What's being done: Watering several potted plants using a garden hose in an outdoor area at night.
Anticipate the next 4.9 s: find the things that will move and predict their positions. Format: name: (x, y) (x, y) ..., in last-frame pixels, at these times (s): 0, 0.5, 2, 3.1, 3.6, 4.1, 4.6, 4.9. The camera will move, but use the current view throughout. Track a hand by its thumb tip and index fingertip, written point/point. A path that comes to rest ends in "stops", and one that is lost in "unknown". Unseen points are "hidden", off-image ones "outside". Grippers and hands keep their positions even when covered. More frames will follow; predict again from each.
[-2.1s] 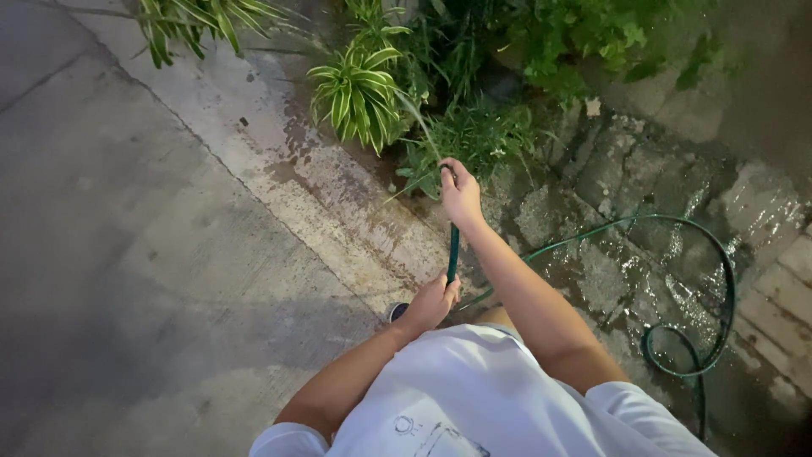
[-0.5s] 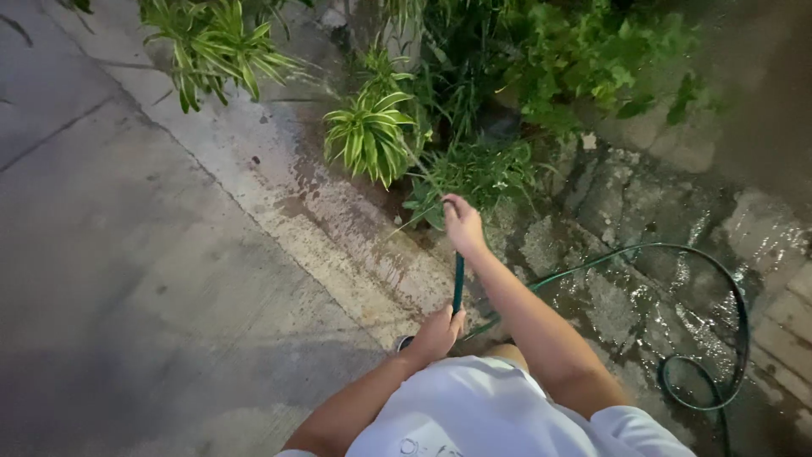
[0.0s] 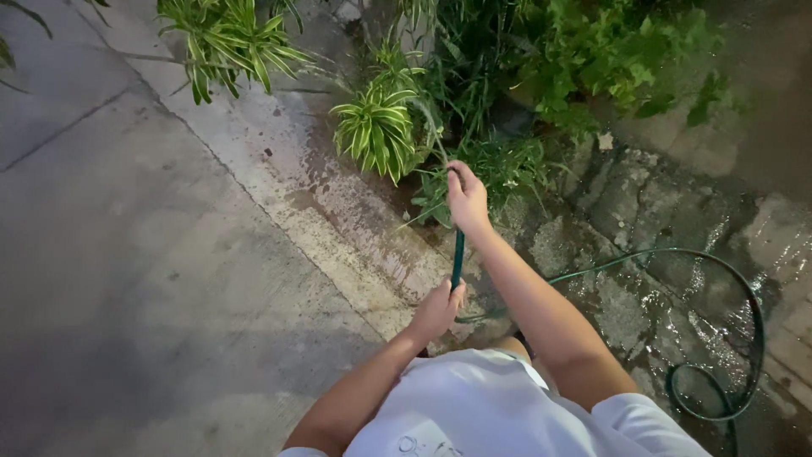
green garden hose: (458, 258) (463, 255) (469, 277) (433, 300) (435, 304) (392, 298) (364, 285) (356, 280)
left hand: (461, 287)/(461, 291) (467, 287)/(469, 287) (469, 312)/(464, 317) (441, 327)/(431, 314) (442, 331)/(430, 319) (404, 325)/(398, 320) (370, 307)/(371, 301) (364, 303)/(363, 289)
right hand: (451, 173)/(446, 166) (450, 169)/(445, 163) (465, 201)/(461, 198) (424, 230)/(425, 222) (420, 236)/(420, 229) (381, 230)/(382, 221) (358, 216)/(363, 209) (344, 210)/(348, 203)

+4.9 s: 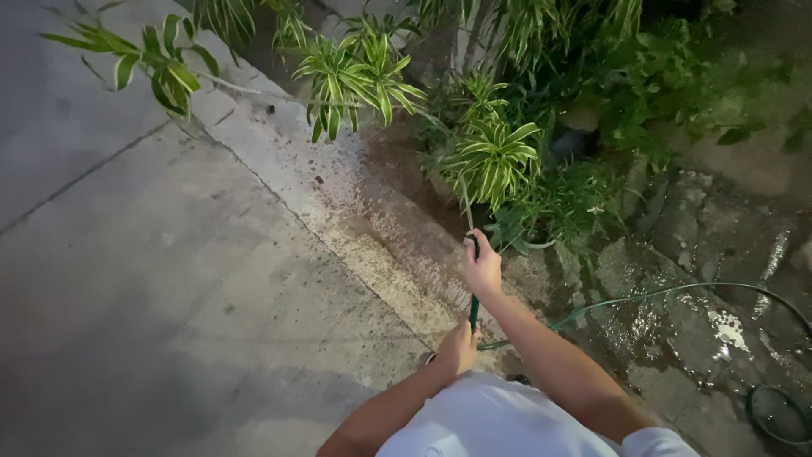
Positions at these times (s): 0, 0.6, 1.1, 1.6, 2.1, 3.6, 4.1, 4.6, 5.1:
green garden hose: (475, 311) (464, 310) (471, 314) (480, 324) (494, 326) (564, 310) (531, 288) stops
left hand: (476, 334)/(472, 319) (469, 328)/(464, 318) (476, 334)/(471, 329) (482, 346)/(480, 340) (491, 351)/(486, 347) (554, 334)/(562, 296) (511, 307)/(532, 271) (504, 303)/(528, 269) (506, 302)/(530, 266)
right hand: (468, 241)/(469, 233) (454, 240)/(456, 231) (467, 244)/(466, 238) (477, 253)/(478, 243) (508, 255)/(511, 244) (581, 262)/(579, 258) (560, 243)/(559, 240) stops

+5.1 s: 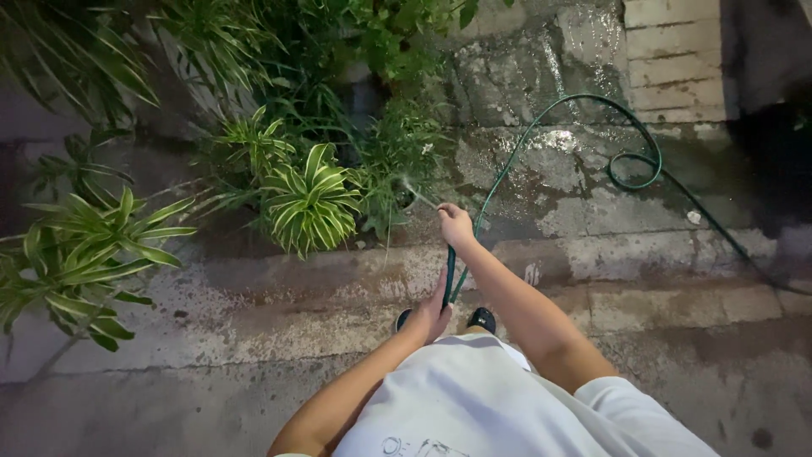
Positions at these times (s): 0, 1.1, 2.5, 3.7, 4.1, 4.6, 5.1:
left hand: (447, 306)/(439, 264) (446, 312)/(438, 270) (451, 289)/(447, 258) (449, 303)/(443, 282) (450, 303)/(444, 281) (451, 302)/(446, 286) (475, 292)/(457, 279)
right hand: (439, 211)/(437, 208) (445, 213)/(442, 209) (444, 187)/(442, 183) (435, 211)/(432, 207) (436, 210)/(434, 207) (432, 209)/(428, 205) (412, 216)/(404, 212)

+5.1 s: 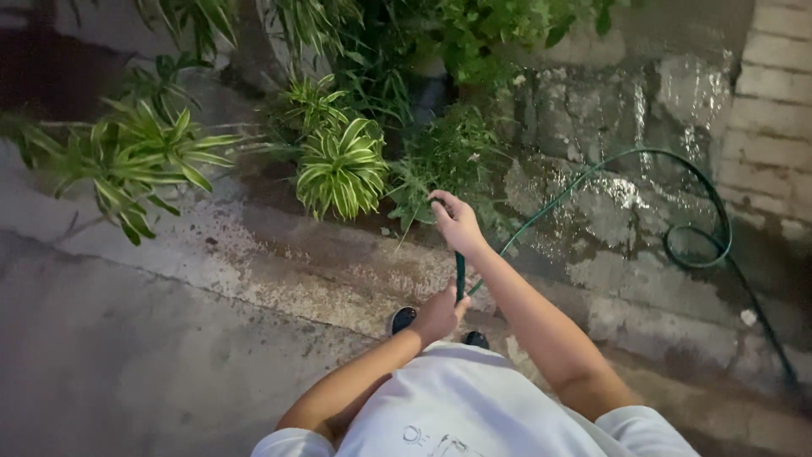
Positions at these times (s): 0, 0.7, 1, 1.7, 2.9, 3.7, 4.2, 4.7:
green garden hose: (461, 274) (479, 281) (470, 285) (484, 316) (435, 327) (413, 303) (416, 294) (402, 282)
left hand: (468, 301)/(455, 282) (493, 303)/(486, 292) (484, 305)/(480, 294) (499, 337)/(494, 335) (449, 350)/(429, 320) (429, 347)/(408, 313) stops
right hand: (430, 208)/(424, 202) (431, 219)/(423, 214) (421, 224)/(412, 218) (441, 256)/(434, 248) (394, 253)/(388, 241) (351, 197)/(345, 185) (353, 186)/(345, 175) (303, 166)/(288, 154)

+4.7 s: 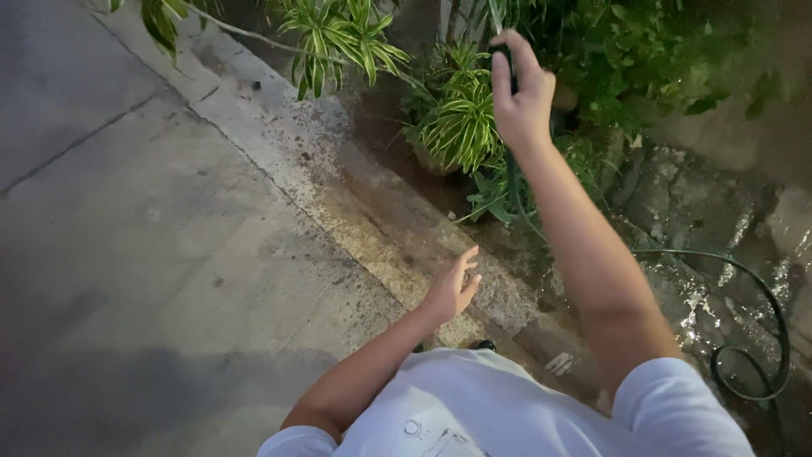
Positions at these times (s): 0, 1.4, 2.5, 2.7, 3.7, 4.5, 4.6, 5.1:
green garden hose: (514, 188) (484, 251) (471, 231) (476, 218) (500, 189) (523, 204) (524, 205) (539, 225)
left hand: (478, 280)/(474, 245) (475, 281)/(470, 252) (466, 277)/(461, 248) (469, 277)/(465, 245) (468, 277)/(466, 246) (476, 278)/(476, 247) (477, 277)/(476, 245) (439, 116)/(428, 65)
right hand: (498, 54)/(494, 39) (424, 173)/(419, 161) (438, 129)/(435, 117) (435, 88)/(431, 74) (522, 61)/(525, 50) (567, 79)/(568, 67) (561, 84)/(563, 74) (574, 122)/(573, 115)

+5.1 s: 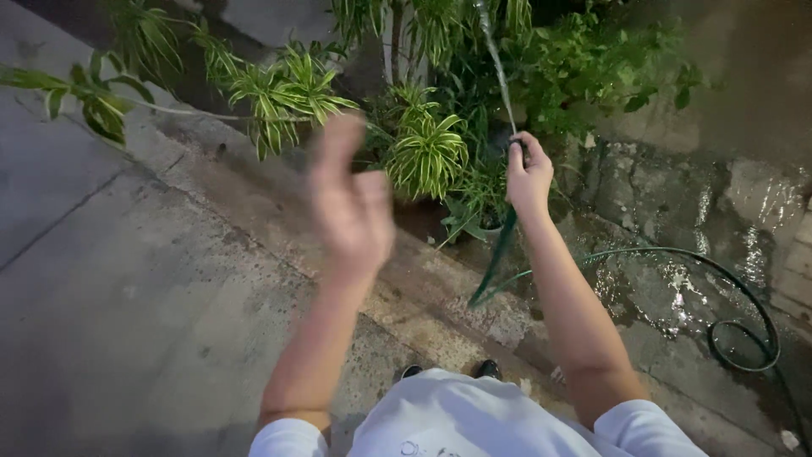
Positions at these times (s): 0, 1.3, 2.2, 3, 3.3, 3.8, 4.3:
green garden hose: (502, 241) (582, 241) (566, 194) (548, 214) (535, 229) (589, 278) (721, 417)
left hand: (371, 166)/(350, 124) (575, 267)/(566, 274) (548, 220)/(545, 233) (533, 233)/(529, 243) (522, 251)/(518, 262) (529, 301)/(525, 298) (615, 373)/(608, 369)
right hand: (513, 141)/(511, 135) (610, 177)/(605, 174) (626, 123)/(625, 116) (599, 149)/(598, 143) (579, 172)/(579, 169) (721, 220)/(722, 213) outside

